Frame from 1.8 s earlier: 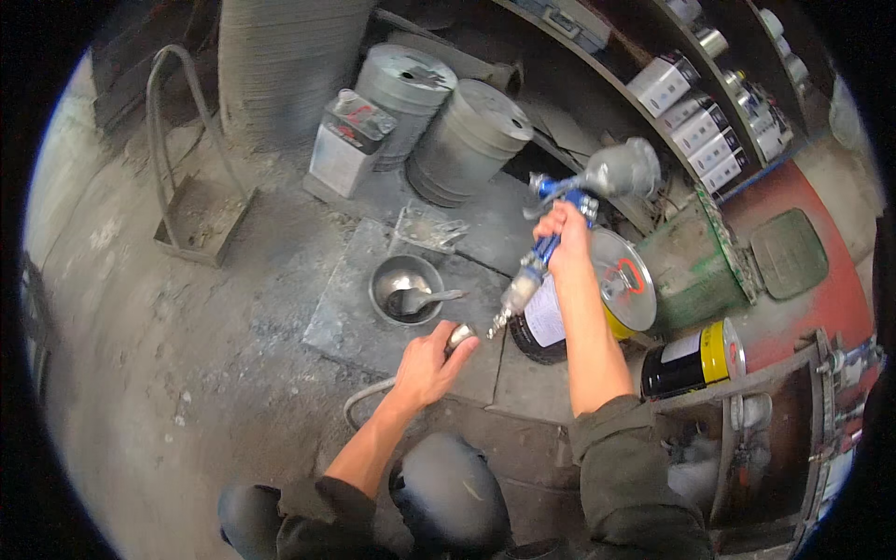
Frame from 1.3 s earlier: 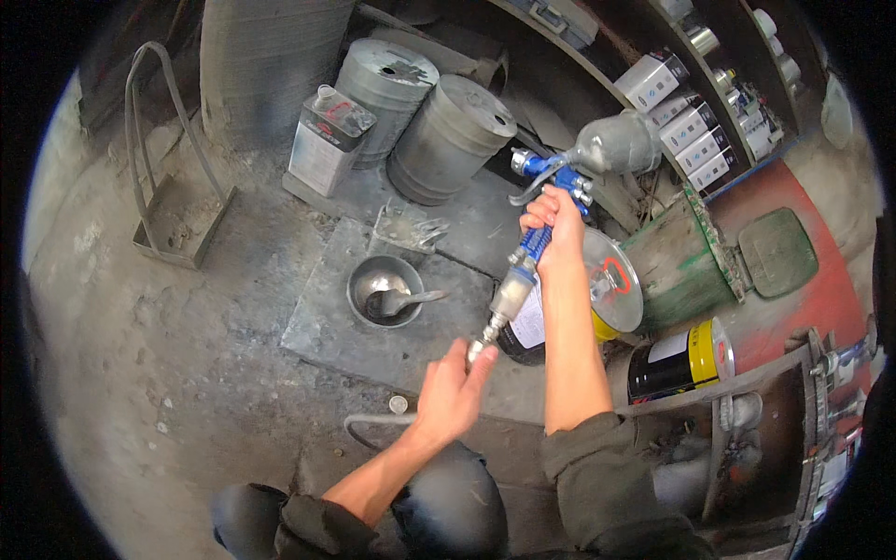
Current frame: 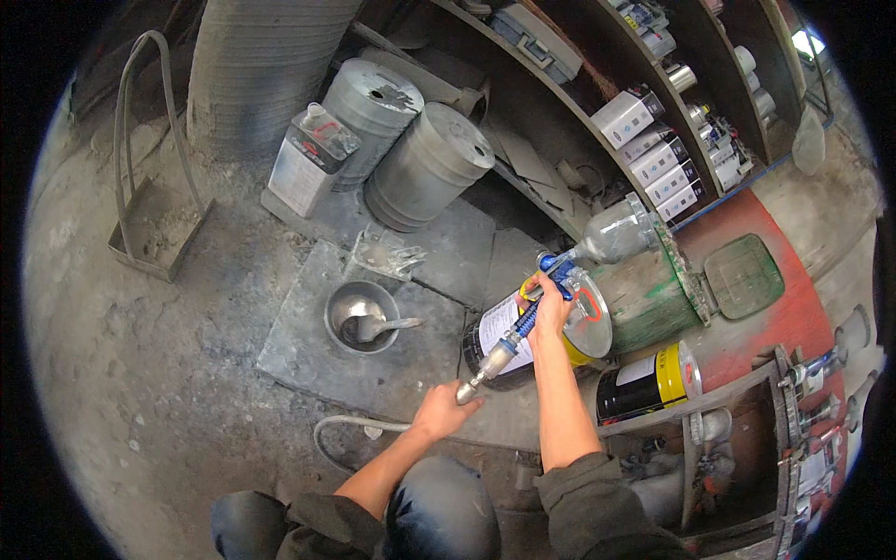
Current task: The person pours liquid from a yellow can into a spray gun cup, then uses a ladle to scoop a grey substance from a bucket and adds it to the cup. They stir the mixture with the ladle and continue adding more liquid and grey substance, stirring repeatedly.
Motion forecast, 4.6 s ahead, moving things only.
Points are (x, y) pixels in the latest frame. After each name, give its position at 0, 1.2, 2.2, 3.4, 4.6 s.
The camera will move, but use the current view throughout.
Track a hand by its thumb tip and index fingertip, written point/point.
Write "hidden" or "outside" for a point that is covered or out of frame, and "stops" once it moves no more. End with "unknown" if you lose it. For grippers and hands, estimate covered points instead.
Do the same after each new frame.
blue spray gun with cup: (559, 270) (541, 284) (554, 269) (517, 228) (345, 415)
grey air hose: (336, 419) (329, 419) (333, 419) (295, 432) (254, 471)
round grey cup lid: (643, 221) (621, 223) (645, 216) (607, 205) (316, 339)
left hand: (484, 401)/(463, 400) (544, 319)/(524, 311) (476, 410)/(465, 385) (394, 375)/(381, 360) (148, 379)/(138, 378)
right hand: (545, 272)/(544, 277) (516, 299)/(520, 299) (539, 270)/(540, 272) (504, 217)/(511, 245) (345, 434)/(354, 433)

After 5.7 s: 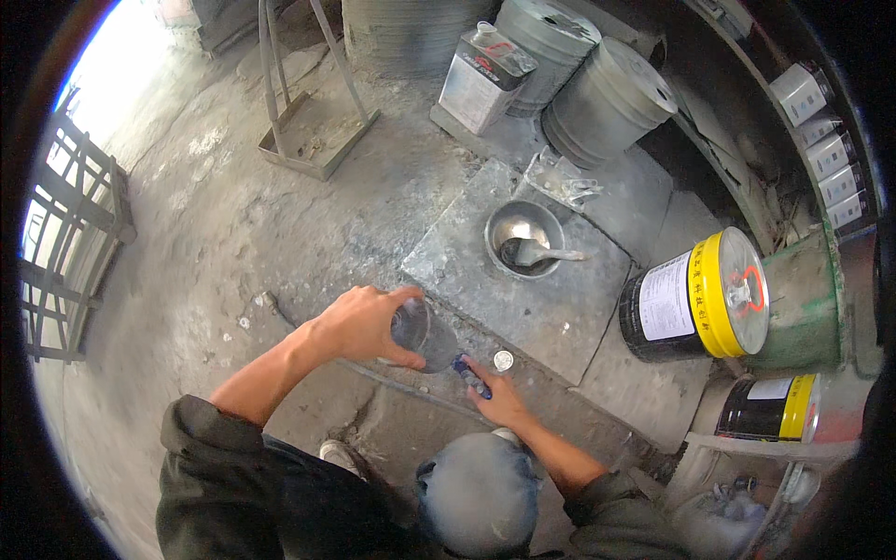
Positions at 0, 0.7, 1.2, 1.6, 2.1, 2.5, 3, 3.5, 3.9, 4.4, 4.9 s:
blue spray gun with cup: (463, 367) (479, 351) (518, 349) (587, 330) (626, 290) (630, 251) (599, 336) (621, 315) stops
round grey cup lid: (407, 321) (413, 297) (437, 248) (434, 251) (433, 250) (432, 254) (451, 238) (499, 226) (504, 226) stops
left hand: (408, 368)/(417, 294) (416, 333)/(403, 265) (402, 247)/(411, 253) (411, 246)/(415, 256) (413, 243)/(415, 254) (412, 247)/(412, 260) (432, 240)/(430, 246) (487, 230)/(477, 234) (500, 240)/(489, 234) (499, 238)/(495, 215) (496, 228)/(495, 210)
right hand: (470, 391)/(465, 356) (477, 375)/(481, 341) (507, 371)/(523, 341) (575, 360)/(593, 328) (639, 317)/(643, 282) (650, 300)/(648, 253) (594, 373)/(601, 343) (581, 284)/(596, 274) (549, 239)/(551, 242) (532, 253)/(532, 249) (536, 246)/(533, 249)

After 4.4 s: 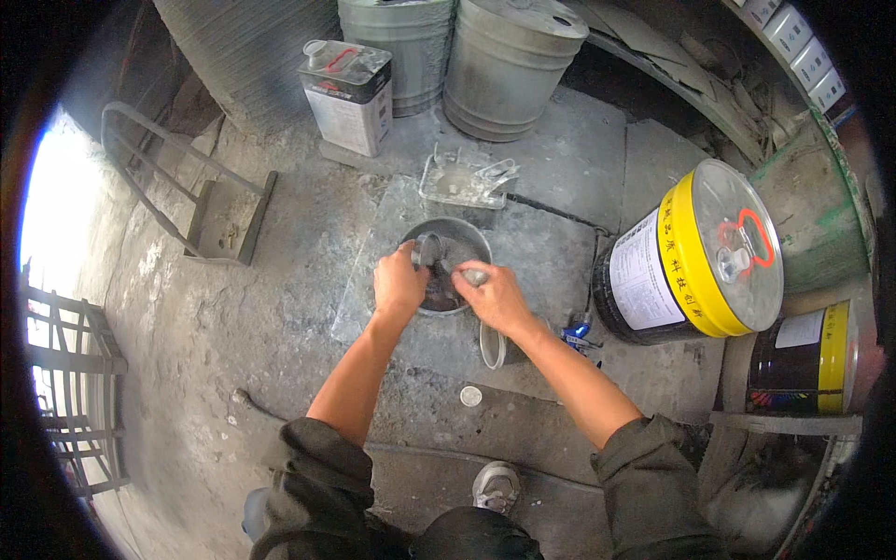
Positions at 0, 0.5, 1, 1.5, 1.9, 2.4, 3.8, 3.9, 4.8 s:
grey paint brush: (462, 276) (457, 271) (448, 273) (452, 271) (458, 272) (457, 270) (464, 270) (463, 270) (492, 264)
left hand: (422, 269)/(412, 242) (414, 260)/(409, 237) (421, 268)/(415, 234) (417, 261)/(415, 227) (422, 261)/(419, 222) (415, 255)/(418, 226) (412, 268)/(423, 231) (411, 268)/(423, 232) (407, 265)/(417, 243)
right hand: (456, 279)/(457, 272) (458, 270)/(460, 271) (451, 274)/(456, 275) (456, 272)/(459, 272) (456, 273)/(459, 270) (458, 277)/(460, 270) (466, 277)/(465, 266) (467, 274)/(466, 265) (508, 258)/(496, 258)

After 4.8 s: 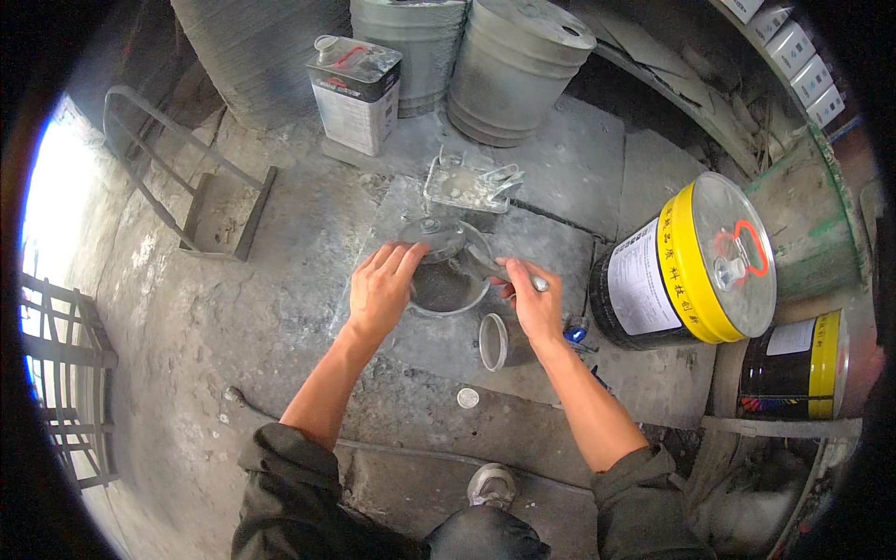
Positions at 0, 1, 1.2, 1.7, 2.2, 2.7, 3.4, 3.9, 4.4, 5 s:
blue spray gun with cup: (574, 336) (574, 336) (574, 336) (574, 346) (523, 321) (385, 254) (382, 263) (383, 261) (391, 264) (386, 313)
round grey cup lid: (433, 238) (349, 324) stops
grey paint brush: (493, 267) (459, 289) (459, 289) (459, 289) (459, 289) (459, 289) (470, 262) (480, 268) (476, 262) (462, 265)
left hand: (409, 266)/(420, 245) (315, 298)/(309, 298) (304, 285)/(298, 287) (302, 286)/(284, 254) (451, 403)/(450, 355) (372, 298)/(368, 295) (374, 299)/(373, 301) (376, 299)/(371, 302) (366, 303)/(354, 281) (341, 316)/(357, 303)
right hand: (509, 262)/(496, 262) (486, 314)/(474, 279) (570, 338)/(577, 313) (565, 371)/(591, 333) (504, 343)/(524, 312) (489, 324)/(485, 301) (480, 244)/(479, 265) (480, 255)/(485, 272) (502, 234)/(495, 255) (456, 265)/(464, 265)

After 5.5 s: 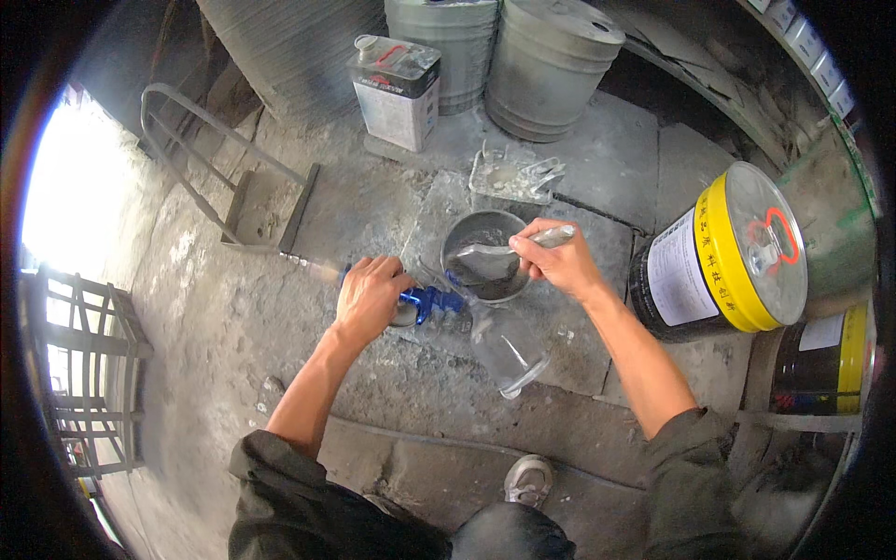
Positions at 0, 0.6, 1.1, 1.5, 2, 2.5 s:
grey paint brush: (501, 249) (499, 256) (512, 253) (474, 244) (456, 244) (510, 247)
left hand: (395, 295)/(409, 283) (390, 286)/(402, 278) (382, 283)/(391, 277) (406, 292)/(409, 285) (394, 291)/(395, 290) (395, 287)/(397, 283)
right hand: (509, 245)/(514, 252) (514, 244)/(514, 250) (513, 255)/(518, 255) (474, 208)/(490, 222) (459, 231)/(474, 235) (504, 240)/(512, 243)

